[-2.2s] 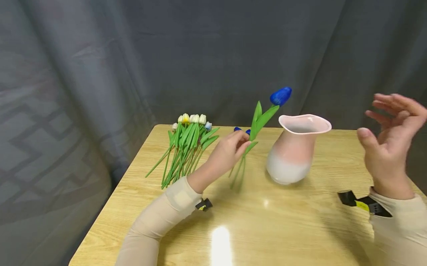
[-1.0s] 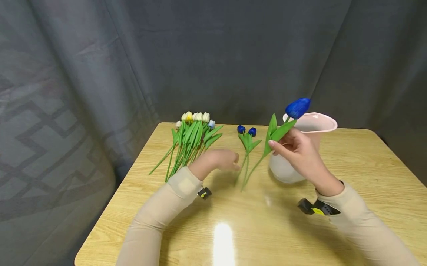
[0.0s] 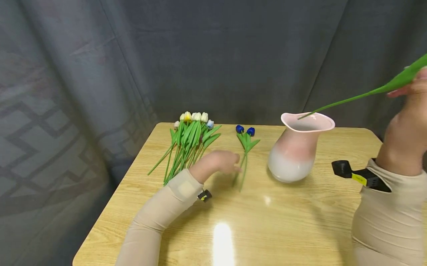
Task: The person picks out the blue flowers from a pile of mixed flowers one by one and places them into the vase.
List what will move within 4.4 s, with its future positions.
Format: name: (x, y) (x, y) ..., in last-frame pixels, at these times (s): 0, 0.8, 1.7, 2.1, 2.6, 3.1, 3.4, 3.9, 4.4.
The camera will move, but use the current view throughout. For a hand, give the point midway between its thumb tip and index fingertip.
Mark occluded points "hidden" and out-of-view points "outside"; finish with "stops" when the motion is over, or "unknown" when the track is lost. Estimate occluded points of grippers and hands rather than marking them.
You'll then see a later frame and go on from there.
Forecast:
blue tulip: (397, 82) (324, 118) stops
blue tulip: (245, 146) (245, 146) (245, 146) (245, 146) (245, 146) (245, 146) (245, 145) (243, 142) (242, 101)
left hand: (242, 169) (243, 170) (242, 171) (240, 172) (239, 165) (248, 151) (250, 157) (247, 151) (245, 120)
right hand: (422, 66) (335, 105) (323, 140) (311, 171) (304, 172) stops

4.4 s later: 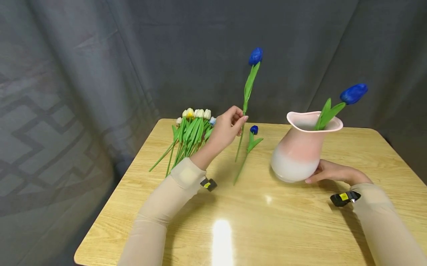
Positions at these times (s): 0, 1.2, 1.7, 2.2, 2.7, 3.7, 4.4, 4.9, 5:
blue tulip: (247, 98) (261, 118) (269, 125) (280, 126) (289, 125) (392, 85) (344, 116) (334, 120) (329, 122)
left hand: (249, 118) (257, 137) (263, 144) (257, 135) (241, 151) (247, 150) stops
right hand: (308, 173) (379, 103) (269, 135) (277, 133) (285, 131) (420, 74) (360, 97) (350, 108) (347, 111)

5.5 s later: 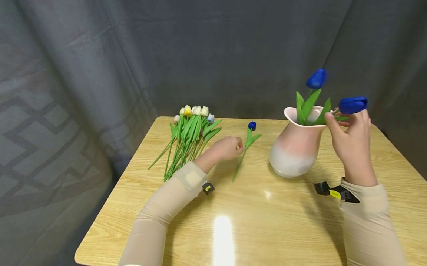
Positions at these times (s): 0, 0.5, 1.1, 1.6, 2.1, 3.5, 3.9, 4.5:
blue tulip: (249, 142) (249, 142) (249, 142) (249, 142) (249, 140) (252, 120) (258, 125) (266, 127)
left hand: (246, 149) (245, 149) (246, 151) (244, 155) (242, 155) (246, 140) (251, 143) (255, 148)
right hand: (336, 110) (324, 138) (308, 164) stops

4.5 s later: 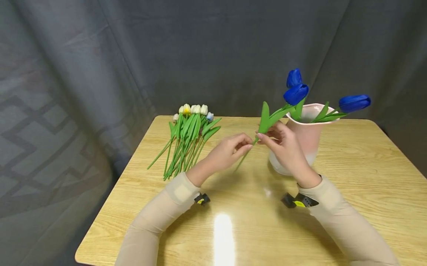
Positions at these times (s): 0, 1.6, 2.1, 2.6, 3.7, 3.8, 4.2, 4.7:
blue tulip: (265, 126) hidden (397, 109) hidden (357, 111) (356, 110) (347, 112) (336, 113)
left hand: (254, 146) (241, 156) (243, 157) (244, 159) (245, 161) stops

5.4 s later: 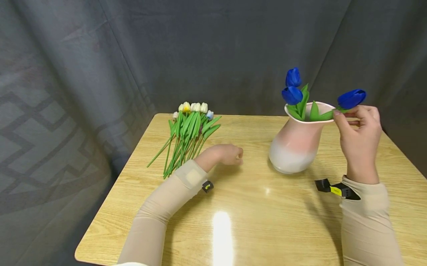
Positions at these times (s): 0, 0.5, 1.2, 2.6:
blue tulip: (304, 95) (304, 95) (304, 95) (275, 85)
blue tulip: (296, 112) (296, 112) (296, 112) (269, 101)
blue tulip: (325, 116) (324, 116) (324, 116) (295, 106)
pink and white vase: (297, 140) (297, 140) (297, 140) (276, 131)
right hand: (343, 110) (341, 111) (332, 125) (287, 142)

